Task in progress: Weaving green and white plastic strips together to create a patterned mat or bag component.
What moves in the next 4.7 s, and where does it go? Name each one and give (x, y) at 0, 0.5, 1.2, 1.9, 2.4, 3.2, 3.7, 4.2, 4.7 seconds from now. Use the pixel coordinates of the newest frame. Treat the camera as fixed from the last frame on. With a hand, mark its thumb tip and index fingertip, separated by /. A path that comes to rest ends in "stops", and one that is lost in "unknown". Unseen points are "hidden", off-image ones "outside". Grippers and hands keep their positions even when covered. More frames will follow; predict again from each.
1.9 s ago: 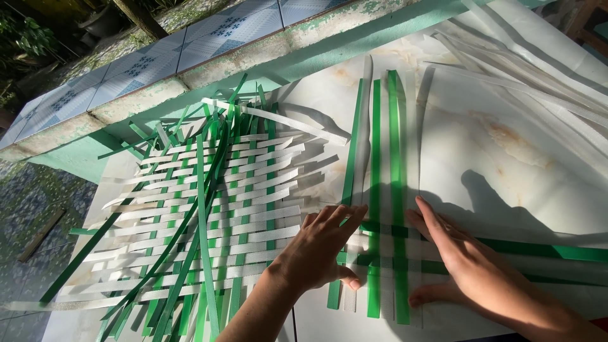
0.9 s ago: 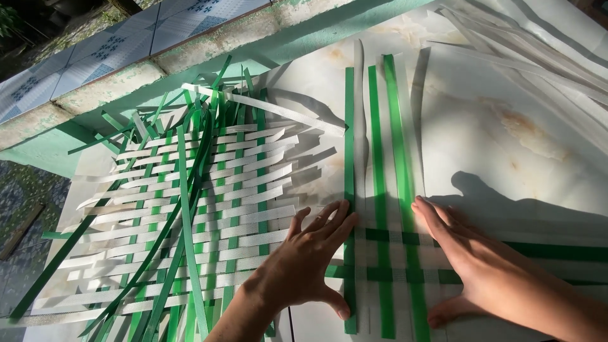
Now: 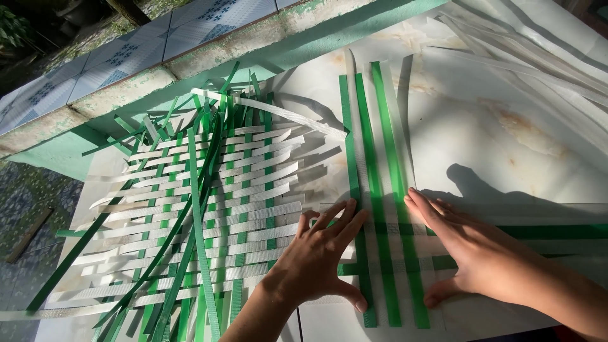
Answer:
left hand: (366, 311)/(365, 212) (363, 305)/(356, 211) (358, 289)/(361, 220) (351, 294)/(348, 215) (350, 284)/(347, 201) (352, 289)/(353, 219) (360, 306)/(355, 224) (360, 303)/(355, 223) (360, 299)/(355, 219)
right hand: (426, 306)/(413, 190) (424, 301)/(422, 193) (422, 299)/(415, 200) (422, 299)/(410, 200) (425, 299)/(411, 211) (421, 293)/(410, 206) (418, 309)/(406, 201) (427, 304)/(418, 193) (428, 304)/(407, 193)

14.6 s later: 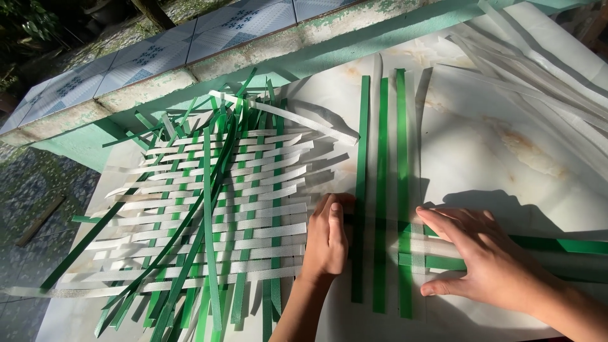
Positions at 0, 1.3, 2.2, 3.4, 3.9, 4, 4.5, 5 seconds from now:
green plastic strip: (208, 219) (208, 219) (208, 219) (208, 219) (205, 169) (280, 125) (573, 134) (510, 103)
small green and white woven strip lattice: (392, 233) (400, 220) (396, 210) (386, 215) stops
left hand: (332, 205)/(356, 206) (376, 217)/(368, 187) (415, 258)/(383, 188) (392, 226)/(385, 196) unknown
right hand: (425, 293)/(421, 215) (426, 281)/(432, 201) (428, 275)/(428, 200) (246, 256)/(258, 242) (227, 220)/(244, 214) (306, 199)/(302, 186) (567, 141)/(563, 128) (493, 146)/(493, 143)

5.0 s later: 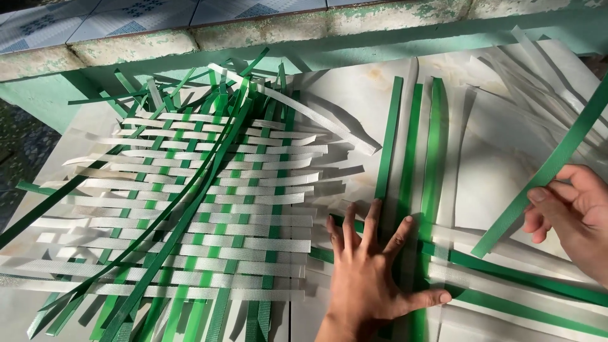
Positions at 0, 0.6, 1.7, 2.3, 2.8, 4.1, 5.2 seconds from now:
green plastic strip: (567, 147) (557, 146) (515, 126) (572, 133) (557, 181) outside outside
left hand: (446, 301)/(413, 215) (445, 298)/(412, 217) (443, 281)/(411, 219) (440, 280)/(411, 217) (445, 282)/(413, 219) (446, 281)/(413, 220) (451, 283)/(421, 222)
right hand: (537, 191)/(534, 186) (519, 192)/(522, 188) (496, 187)/(499, 190) (553, 195)/(550, 186) (563, 215)/(544, 203) (593, 215)/(587, 207) outside

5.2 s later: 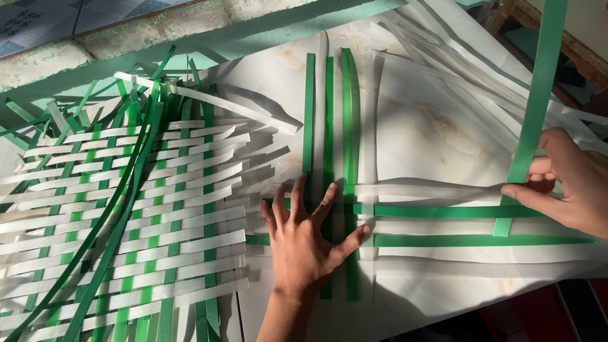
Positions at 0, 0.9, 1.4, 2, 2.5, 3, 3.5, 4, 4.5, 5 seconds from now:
green plastic strip: (540, 95) (468, 145) (451, 163) (418, 171) (420, 171) (405, 172) (399, 174) (379, 167) stops
right hand: (507, 196)/(530, 165) (477, 184)/(483, 189) (444, 201)/(480, 196) (427, 173)/(434, 172) (435, 184)/(407, 164) (412, 205)/(402, 170) (398, 279)/(398, 173) (384, 251)/(373, 172) (378, 245)/(368, 172) (380, 245)/(369, 173)

